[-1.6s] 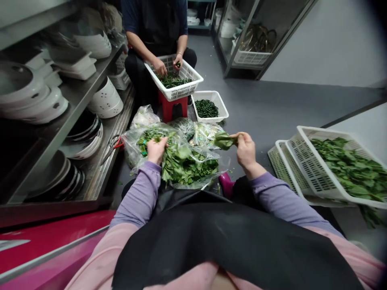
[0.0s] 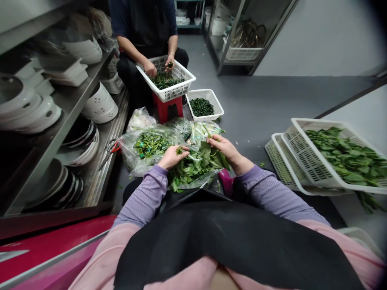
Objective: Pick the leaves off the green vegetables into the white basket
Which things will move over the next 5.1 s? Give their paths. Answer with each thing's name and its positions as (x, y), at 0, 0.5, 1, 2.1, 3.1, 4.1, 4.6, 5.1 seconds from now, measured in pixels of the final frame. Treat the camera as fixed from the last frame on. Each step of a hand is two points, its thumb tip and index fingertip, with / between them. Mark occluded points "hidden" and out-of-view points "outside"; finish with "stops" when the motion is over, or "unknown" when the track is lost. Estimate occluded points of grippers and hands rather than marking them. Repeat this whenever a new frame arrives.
bunch of leafy greens: (203, 159) (199, 170) (200, 157) (188, 171) (198, 167) (205, 165) (261, 155) (378, 145)
left hand: (190, 152)/(189, 149) (193, 154)/(187, 156) (183, 149)/(178, 151) (190, 148)/(191, 146) (193, 150)/(193, 147) (199, 157)/(199, 156) (153, 132)/(150, 134) (193, 140)/(187, 144)
right hand: (207, 143)/(205, 145) (198, 159)/(201, 164) unknown

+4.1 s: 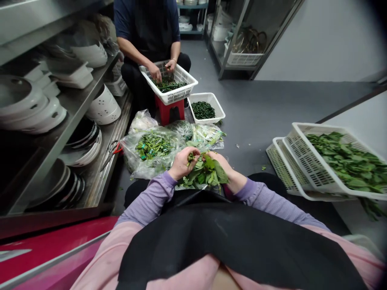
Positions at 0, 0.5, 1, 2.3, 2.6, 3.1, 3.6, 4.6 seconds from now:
bunch of leafy greens: (207, 168) (263, 158) (381, 150) hidden hidden hidden hidden hidden
bunch of leafy greens: hidden hidden hidden (190, 166) (189, 166) (188, 171) (200, 158) (212, 151)
left hand: (202, 160)/(202, 158) (155, 134)/(153, 136) (195, 143)/(189, 146) (188, 142)/(185, 144) (192, 146)/(190, 148) (193, 150)/(190, 154) unknown
right hand: (208, 152)/(209, 157) (275, 144)/(270, 148) (367, 139)/(360, 140) (207, 141)/(208, 143) (202, 145)/(202, 147) (196, 158)/(201, 161) (201, 149)/(201, 148) (213, 138)/(211, 142)

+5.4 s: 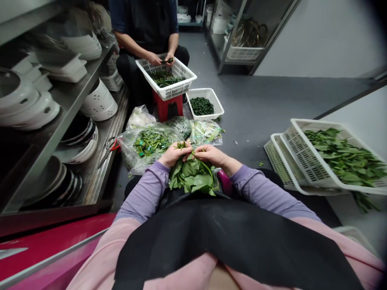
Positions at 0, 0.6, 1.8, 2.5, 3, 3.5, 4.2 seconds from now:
bunch of leafy greens: (192, 172) (194, 169) (202, 163) (194, 172) (197, 159) (194, 169) (195, 169)
left hand: (193, 149)/(191, 151) (190, 146)/(189, 146) (198, 155)/(197, 154) (191, 141)/(199, 140) (184, 138)/(184, 141) (195, 147)/(192, 148) (192, 144)/(188, 146)
right hand: (194, 154)/(194, 159) (200, 159)/(199, 164) (207, 149)/(211, 154) (189, 152)/(188, 151) (208, 138)/(208, 139) (194, 154)/(196, 156) (195, 157)/(194, 159)

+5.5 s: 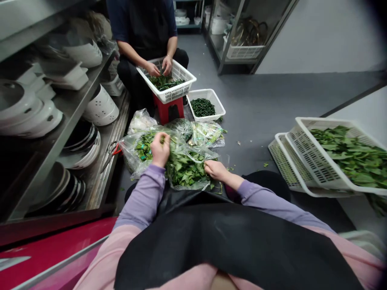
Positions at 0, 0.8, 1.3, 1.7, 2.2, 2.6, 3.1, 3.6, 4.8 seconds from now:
bunch of leafy greens: (203, 172) (197, 171) (197, 170) (198, 169) (191, 175) (194, 169) (190, 173) (194, 169) (202, 172)
left hand: (168, 135)/(166, 135) (194, 146)/(201, 144) (196, 148)/(200, 142) (190, 145)/(195, 143) (193, 151)/(198, 147) (185, 143)/(191, 141) (184, 143)/(192, 140) (181, 141)/(190, 137) (194, 149)/(193, 156)
right hand: (204, 163)/(206, 167) (195, 152)/(194, 151) (201, 147)/(202, 146) (212, 144)/(209, 146) (190, 153)/(190, 152) (206, 147)/(207, 152) (191, 158)/(192, 159) (209, 143)/(207, 149) (203, 162)/(205, 165)

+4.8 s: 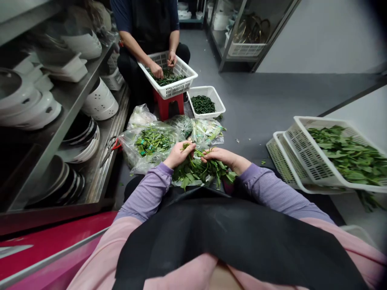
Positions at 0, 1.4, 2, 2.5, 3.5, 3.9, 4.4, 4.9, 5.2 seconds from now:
bunch of leafy greens: (203, 168) (188, 161) (198, 164) (201, 157) (195, 160) (194, 157) (215, 164) (213, 153) (191, 158)
left hand: (196, 145)/(194, 152) (184, 134)/(184, 140) (191, 139)/(189, 147) (196, 151)/(194, 153) (193, 140)/(192, 145) (192, 139)/(192, 143) (150, 124)/(151, 132) (173, 128)/(185, 133) (183, 135)/(192, 140)
right hand: (204, 157)/(206, 161) (188, 157)/(189, 150) (199, 156)/(198, 159) (210, 135)/(208, 142) (196, 144)/(194, 148) (199, 137)/(195, 140) (207, 156)/(209, 157) (205, 152)/(203, 151) (185, 148)/(186, 149)

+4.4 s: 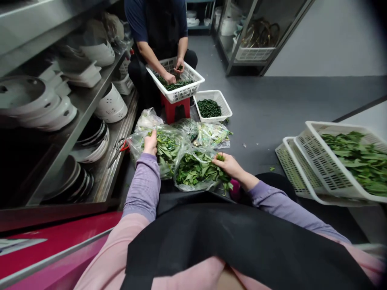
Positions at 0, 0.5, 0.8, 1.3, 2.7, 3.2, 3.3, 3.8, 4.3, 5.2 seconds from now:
bunch of leafy greens: (220, 168) (219, 157) (197, 161) (194, 160) (303, 152) hidden hidden hidden hidden hidden
bunch of leafy green stalks: hidden hidden hidden hidden (170, 149) (198, 145) (204, 144) (221, 151) (209, 168) (199, 172)
left hand: (157, 126)/(158, 134) (179, 131)/(191, 136) (190, 139)/(198, 143) (191, 141)/(191, 141) (164, 132)/(164, 133) unknown
right hand: (212, 160)/(215, 160) (211, 156)/(209, 155) (190, 151)/(192, 152) (194, 151)/(197, 151) (326, 149)/(323, 150) unknown

